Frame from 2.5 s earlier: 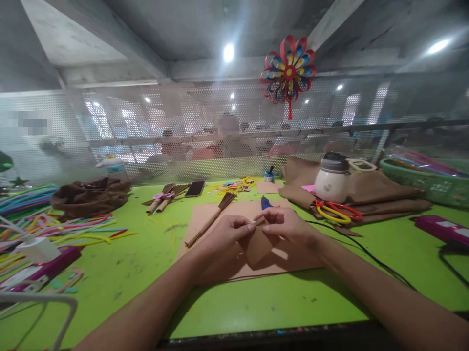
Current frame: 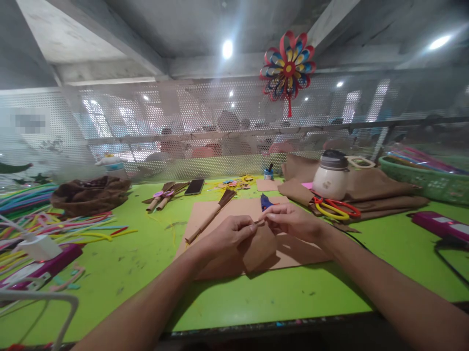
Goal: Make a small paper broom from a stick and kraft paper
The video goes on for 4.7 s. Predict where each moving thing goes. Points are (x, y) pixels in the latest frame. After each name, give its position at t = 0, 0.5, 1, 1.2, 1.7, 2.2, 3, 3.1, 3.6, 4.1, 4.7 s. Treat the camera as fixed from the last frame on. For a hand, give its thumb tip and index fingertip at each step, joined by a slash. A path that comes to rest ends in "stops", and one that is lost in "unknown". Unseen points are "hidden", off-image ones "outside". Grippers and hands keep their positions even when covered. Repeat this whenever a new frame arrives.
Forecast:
small kraft paper square: (259, 248) (259, 249) (261, 248) (260, 249) (265, 244) (264, 240) (271, 240) (270, 238) (269, 237) (263, 237) (261, 236)
left hand: (260, 227)/(252, 240) (261, 227)/(255, 238) (260, 229)/(253, 240) (260, 230)/(253, 239) (260, 228)/(253, 238) (258, 227)/(251, 239) (262, 232)/(258, 247) (262, 232)/(256, 245) (252, 234)/(257, 238) (259, 222)/(253, 237) (255, 219)/(256, 233)
right hand: (268, 219)/(260, 222) (256, 222)/(262, 228) (260, 219)/(267, 227) (257, 226)/(261, 228) (258, 221)/(264, 225) (263, 210)/(263, 217) (264, 214)/(269, 219) (263, 213)/(269, 219) (264, 211)/(270, 219) (259, 221)/(258, 218) (260, 221)/(260, 221)

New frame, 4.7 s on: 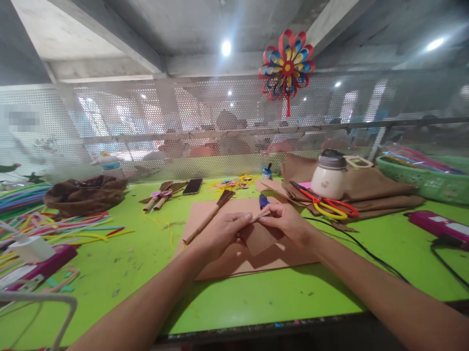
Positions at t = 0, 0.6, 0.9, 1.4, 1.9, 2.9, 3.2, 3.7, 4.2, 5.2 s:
left hand: (254, 219)/(255, 233) (251, 218)/(256, 218) (249, 220)/(254, 219) (253, 220)/(247, 235) (257, 223)/(250, 236) (256, 223)/(251, 235) (256, 224)/(251, 236) (254, 223)/(250, 235) (257, 228)/(251, 239) (251, 226)/(244, 235)
right hand: (258, 221)/(258, 221) (261, 217)/(257, 212) (261, 216)/(255, 214) (256, 224)/(248, 223) (258, 222)/(256, 224) (264, 221)/(255, 219) (264, 221)/(253, 220) (262, 216)/(256, 217) (259, 221)/(266, 231) (262, 213)/(268, 220)

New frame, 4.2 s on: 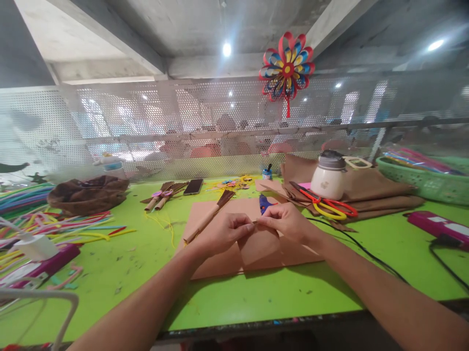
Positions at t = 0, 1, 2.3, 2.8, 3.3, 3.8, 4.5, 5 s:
small kraft paper square: (259, 244) (260, 236) (250, 244) (264, 259) (259, 260) (259, 259) (258, 257) (249, 250)
left hand: (256, 227)/(250, 238) (251, 226)/(244, 234) (259, 248)/(262, 253) (254, 243)/(251, 247) (245, 246)/(248, 249) (245, 247)/(250, 250) (240, 249)/(245, 253) (256, 228)/(242, 245)
right hand: (259, 220)/(265, 231) (262, 213)/(268, 220) (263, 235)/(265, 237) (262, 242)/(261, 246) (263, 245)/(261, 252) (264, 244)/(266, 250) (271, 247)/(273, 251) (267, 237)/(268, 243)

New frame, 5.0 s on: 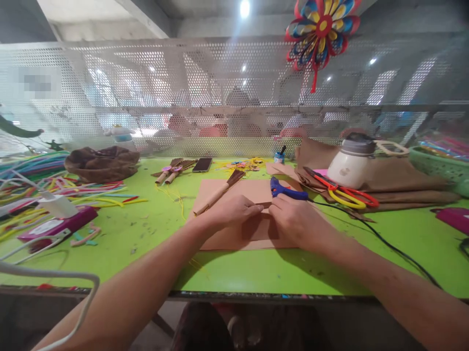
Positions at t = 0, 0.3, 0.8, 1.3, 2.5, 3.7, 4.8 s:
small kraft paper square: (257, 227) (257, 226) (260, 224) (269, 223) (274, 218) (268, 230) (264, 234)
left hand: (266, 207)/(251, 222) (269, 214)/(250, 222) (264, 211)/(255, 220) (266, 211)/(261, 219) (266, 211)/(256, 220) (266, 206)/(268, 213) (253, 223)/(255, 225)
right hand: (277, 216)/(277, 222) (276, 213)/(274, 219) (270, 212)/(265, 210) (272, 209)/(275, 212) (277, 200)/(279, 205) (275, 219)/(272, 224) (269, 224)/(268, 230)

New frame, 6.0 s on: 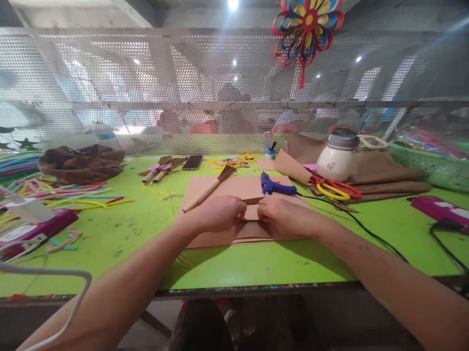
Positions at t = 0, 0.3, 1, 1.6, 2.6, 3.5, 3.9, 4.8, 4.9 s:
small kraft paper square: (253, 229) (252, 230) (253, 230) (254, 228) (246, 223) (254, 212) (251, 214) (255, 215) (255, 215)
left hand: (232, 218)/(240, 223) (240, 222)/(239, 226) (237, 221)/(238, 224) (246, 221)/(240, 225) (254, 205)/(240, 218) (253, 203)/(247, 214) (249, 207)/(243, 215) stops
right hand: (264, 223)/(267, 225) (264, 225)/(266, 226) (264, 219)/(266, 223) (263, 218)/(261, 222) (261, 211)/(263, 217) (260, 202)/(266, 210) (260, 203)/(263, 210) (259, 200)/(271, 214) (260, 199)/(271, 212)

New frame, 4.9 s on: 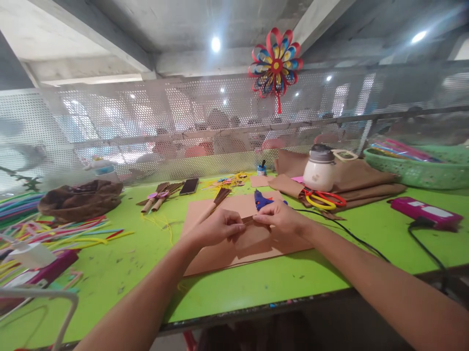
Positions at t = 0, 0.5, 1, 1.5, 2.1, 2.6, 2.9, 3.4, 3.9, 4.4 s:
small kraft paper square: (252, 235) (250, 223) (252, 236) (254, 248) (252, 248) (252, 246) (253, 247) (247, 244) (245, 234) (251, 235)
left hand: (247, 228)/(239, 237) (243, 225)/(239, 235) (251, 230)/(252, 236) (246, 238)/(247, 241) (252, 239)/(252, 243) (236, 241)/(243, 241) (238, 239)/(242, 243) (248, 227)/(241, 239) (250, 225)/(238, 239) (250, 226)/(243, 242)
right hand: (254, 219)/(266, 230) (264, 212)/(253, 207) (258, 233)/(259, 237) (255, 239)/(254, 245) (254, 238)/(254, 241) (264, 239)/(269, 241) (265, 240)/(271, 242) (259, 234)/(262, 238) (257, 223)/(257, 228) (251, 224)/(258, 232)

